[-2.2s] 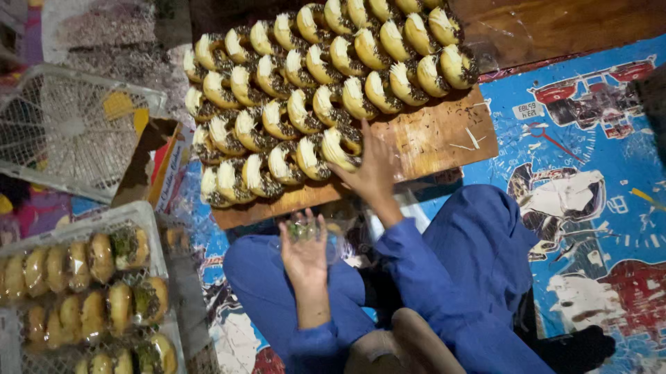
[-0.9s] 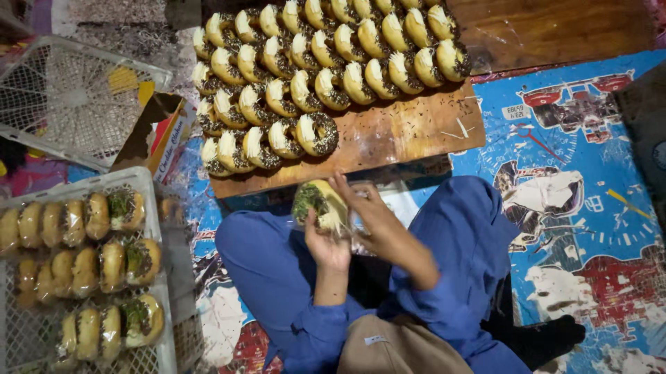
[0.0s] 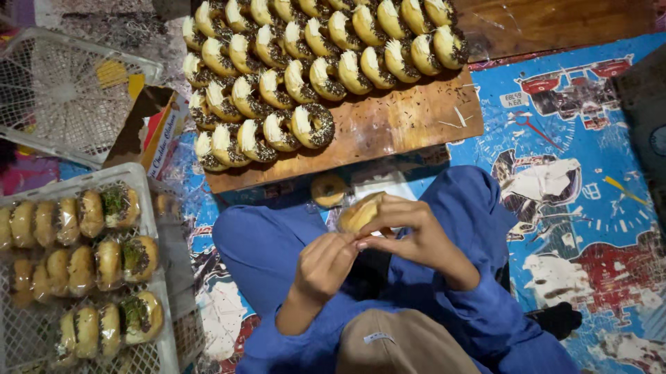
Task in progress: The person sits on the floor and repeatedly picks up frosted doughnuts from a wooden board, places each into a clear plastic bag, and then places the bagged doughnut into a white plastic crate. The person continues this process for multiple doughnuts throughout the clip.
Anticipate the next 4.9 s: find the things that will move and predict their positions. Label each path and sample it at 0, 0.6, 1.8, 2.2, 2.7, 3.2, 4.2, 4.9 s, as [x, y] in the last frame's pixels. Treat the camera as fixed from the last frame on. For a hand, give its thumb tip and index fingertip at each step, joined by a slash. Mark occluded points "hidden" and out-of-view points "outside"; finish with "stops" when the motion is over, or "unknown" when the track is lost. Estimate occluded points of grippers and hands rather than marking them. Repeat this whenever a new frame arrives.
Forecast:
frosted doughnut with chocolate sprinkles: [359, 214] [354, 246] [314, 197] outside outside hidden hidden hidden
doughnut in clear wrapper: [329, 189] [329, 189] [289, 191] outside outside hidden hidden hidden
clear plastic bag with green logo: [357, 217] [354, 246] [315, 197] outside outside hidden hidden hidden
clear plastic bag with green logo: hidden [386, 207] [386, 207] [386, 207] [386, 207] [375, 211] [369, 206] [366, 209]
left hand: [359, 248]/[354, 244] [327, 222]/[322, 223] [315, 203]/[290, 199] outside [0, 256]/outside [69, 243]/[36, 221] [376, 218]/[367, 211] [349, 219]/[342, 186]
right hand: [367, 247]/[364, 230] [424, 233]/[420, 193] [322, 202]/[321, 189] [303, 242]/[287, 224] [365, 233]/[355, 220] [380, 193]/[381, 186] [371, 197]/[368, 179] [363, 236]/[364, 197]

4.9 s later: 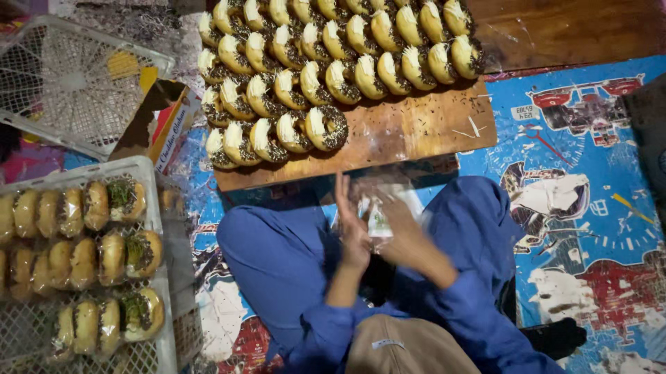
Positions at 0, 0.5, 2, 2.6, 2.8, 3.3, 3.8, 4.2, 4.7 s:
frosted doughnut with chocolate sprinkles: [326, 129] [347, 133] [363, 241] [397, 240] [390, 240] [358, 247] [303, 246] [337, 204] [330, 192]
clear plastic bag with green logo: [366, 211] [258, 208] [361, 242] [396, 244] [391, 244] [362, 248] [304, 247] [337, 204] [330, 192]
clear plastic bag with green logo: hidden [388, 210] [388, 210] [388, 210] [388, 210] [388, 210] [388, 210] [378, 216] [368, 203]
left hand: [349, 221]/[344, 186] [227, 213]/[254, 193] [345, 220]/[342, 202] [380, 258]/[378, 244] [371, 275]/[374, 259] [340, 254]/[334, 248] [282, 257]/[279, 260] [319, 201]/[316, 203] [389, 213]/[393, 204]
right hand: [362, 238]/[365, 199] [354, 150]/[375, 110] [381, 263]/[369, 252] [404, 252]/[397, 226] [394, 255]/[390, 241] [467, 213]/[479, 201] [325, 244]/[329, 252] [380, 205]/[383, 194] [380, 224]/[374, 214]

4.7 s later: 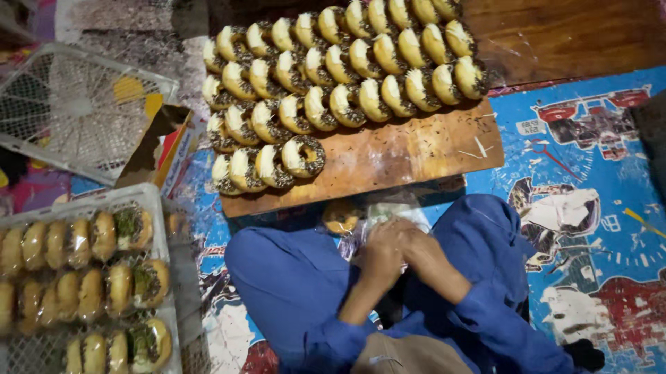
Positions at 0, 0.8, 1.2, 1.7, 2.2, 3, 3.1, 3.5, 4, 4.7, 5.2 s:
frosted doughnut with chocolate sprinkles: [303, 157] [359, 161] [354, 186] [305, 227] [412, 291] [368, 278] [341, 253] [312, 256] [347, 221] [341, 223] [335, 225]
frosted doughnut with chocolate sprinkles: [274, 166] [274, 166] [274, 166] [274, 166] [274, 166] [274, 166] [274, 166] [274, 166] [274, 166] [287, 166] [343, 151]
clear plastic bag with green logo: [383, 229] [250, 247] [275, 232] [300, 232] [415, 301] [371, 279] [343, 252] [315, 257] [348, 221] [341, 223] [335, 225]
clear plastic bag with green logo: hidden [392, 235] [392, 235] [392, 235] [392, 235] [392, 235] [392, 235] [392, 235] [392, 228] [237, 253] [240, 235]
left hand: [403, 236]/[407, 227] [231, 248]/[240, 233] [242, 238]/[262, 210] [306, 235]/[311, 204] [391, 269]/[382, 260] [341, 233]/[338, 233] [317, 232]/[315, 232] [295, 266]/[293, 271] [353, 223]/[346, 209] [217, 239]/[230, 237] [218, 244]/[230, 227]
right hand: [394, 247]/[387, 236] [378, 180]/[395, 147] [353, 203]/[376, 172] [340, 250]/[338, 220] [424, 264]/[407, 237] [413, 285]/[395, 228] [366, 231]/[370, 228] [358, 244]/[363, 250] [395, 222]/[396, 220] [284, 187]/[312, 167] [351, 178]/[384, 141]

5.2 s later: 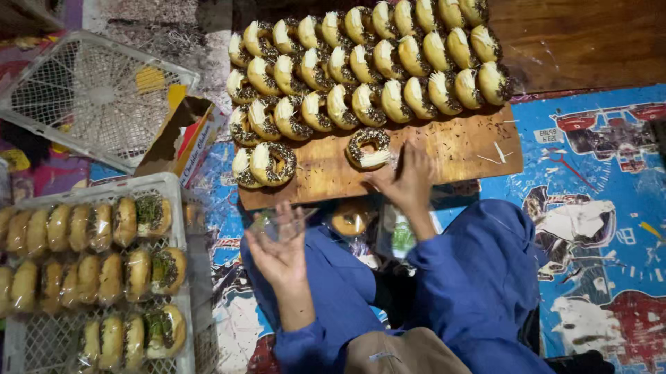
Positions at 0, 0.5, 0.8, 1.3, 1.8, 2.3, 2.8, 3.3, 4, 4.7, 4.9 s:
frosted doughnut with chocolate sprinkles: [368, 150] [354, 240] [311, 217] [401, 296] [373, 266] [386, 261] [391, 260] [382, 260] [388, 243] [349, 277] [327, 245]
clear plastic bag with green logo: [275, 225] [315, 225] [310, 227] [415, 316] [405, 289] [411, 278] [404, 275] [396, 272] [403, 255] [355, 273] [328, 246]
left hand: [244, 233]/[254, 218] [290, 226]/[299, 200] [294, 225]/[307, 204] [384, 261]/[383, 263] [372, 283]/[368, 278] [390, 288]/[389, 280] [394, 285]/[389, 278] [381, 298]/[383, 293] [388, 265]/[374, 248] [327, 234]/[321, 239] [302, 240]/[300, 243]
right hand: [374, 177]/[411, 142] [356, 261]/[369, 219] [352, 236]/[351, 205] [412, 265]/[406, 253] [462, 201]/[454, 172] [435, 250]/[430, 252] [399, 298]/[398, 284] [412, 298]/[407, 281] [395, 272]/[396, 261] [375, 268]/[372, 251] [350, 229]/[353, 240]

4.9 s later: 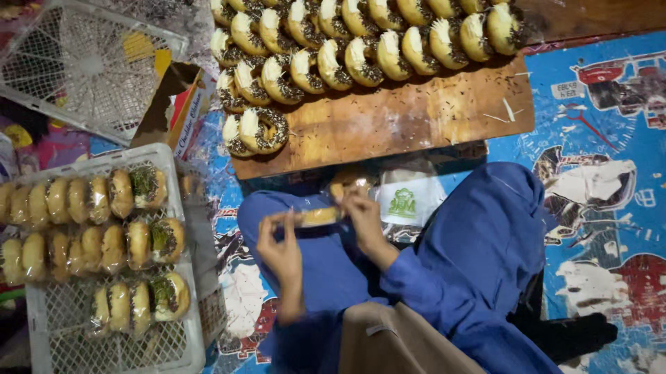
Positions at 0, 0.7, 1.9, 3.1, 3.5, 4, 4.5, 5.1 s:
frosted doughnut with chocolate sprinkles: [317, 217] [353, 183] [356, 189] stops
frosted doughnut with chocolate sprinkles: [263, 130] [263, 130] [253, 125] [319, 205] [344, 202] [448, 296] [490, 261] [465, 295]
clear plastic bag with green logo: [317, 217] [353, 183] [356, 189] stops
clear plastic bag with green logo: [404, 201] [399, 197] [235, 212] [309, 206] [342, 209] [461, 296] [564, 278] [531, 308]
left hand: [291, 213]/[289, 216] [356, 187]/[337, 177] [216, 223]/[230, 213] [283, 210]/[296, 172] [341, 217]/[347, 173] [429, 271]/[426, 248] [409, 275]/[404, 275] [390, 271]/[381, 264]
right hand: [341, 200]/[345, 211] [410, 181]/[410, 177] [249, 151]/[279, 95] [334, 228]/[347, 180] [389, 208]/[389, 192] [456, 270]/[444, 253] [432, 287]/[422, 271] [482, 261]/[479, 228]

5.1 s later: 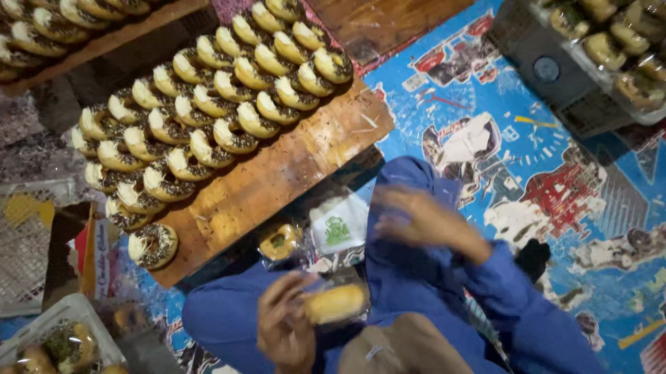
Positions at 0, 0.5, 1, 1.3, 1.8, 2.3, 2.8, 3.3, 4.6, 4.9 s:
frosted doughnut with chocolate sprinkles: hidden hidden hidden hidden hidden [203, 269] outside outside hidden hidden
frosted doughnut with chocolate sprinkles: hidden hidden hidden hidden hidden [215, 280] outside outside hidden hidden
frosted doughnut with chocolate sprinkles: [280, 241] [280, 241] [280, 241] [280, 241] [258, 261] [228, 287] outside outside outside hidden
frosted doughnut with chocolate sprinkles: [334, 303] [246, 321] [209, 294] [254, 277] [276, 229] [230, 306] outside outside outside outside
clear plastic bag with green logo: hidden hidden hidden hidden hidden [203, 269] outside outside hidden hidden
clear plastic bag with green logo: hidden hidden hidden hidden hidden [215, 280] outside outside hidden hidden
clear plastic bag with green logo: [280, 241] [280, 241] [280, 241] [280, 241] [258, 261] [228, 287] outside outside outside hidden
clear plastic bag with green logo: [336, 302] [249, 321] [210, 294] [254, 277] [276, 229] [230, 306] outside outside outside outside
left hand: [300, 306]/[293, 302] [205, 319]/[201, 324] [208, 328]/[211, 334] [248, 296]/[242, 301] [263, 212]/[275, 220] [245, 325]/[179, 295] outside outside unknown
right hand: [402, 245]/[386, 218] [255, 307]/[235, 291] [252, 281]/[261, 285] [283, 266]/[285, 250] [280, 220]/[291, 213] [246, 296]/[239, 238] [246, 292]/[228, 284] [338, 229]/[327, 234] [318, 207]/[318, 199] [315, 211]/[314, 201]

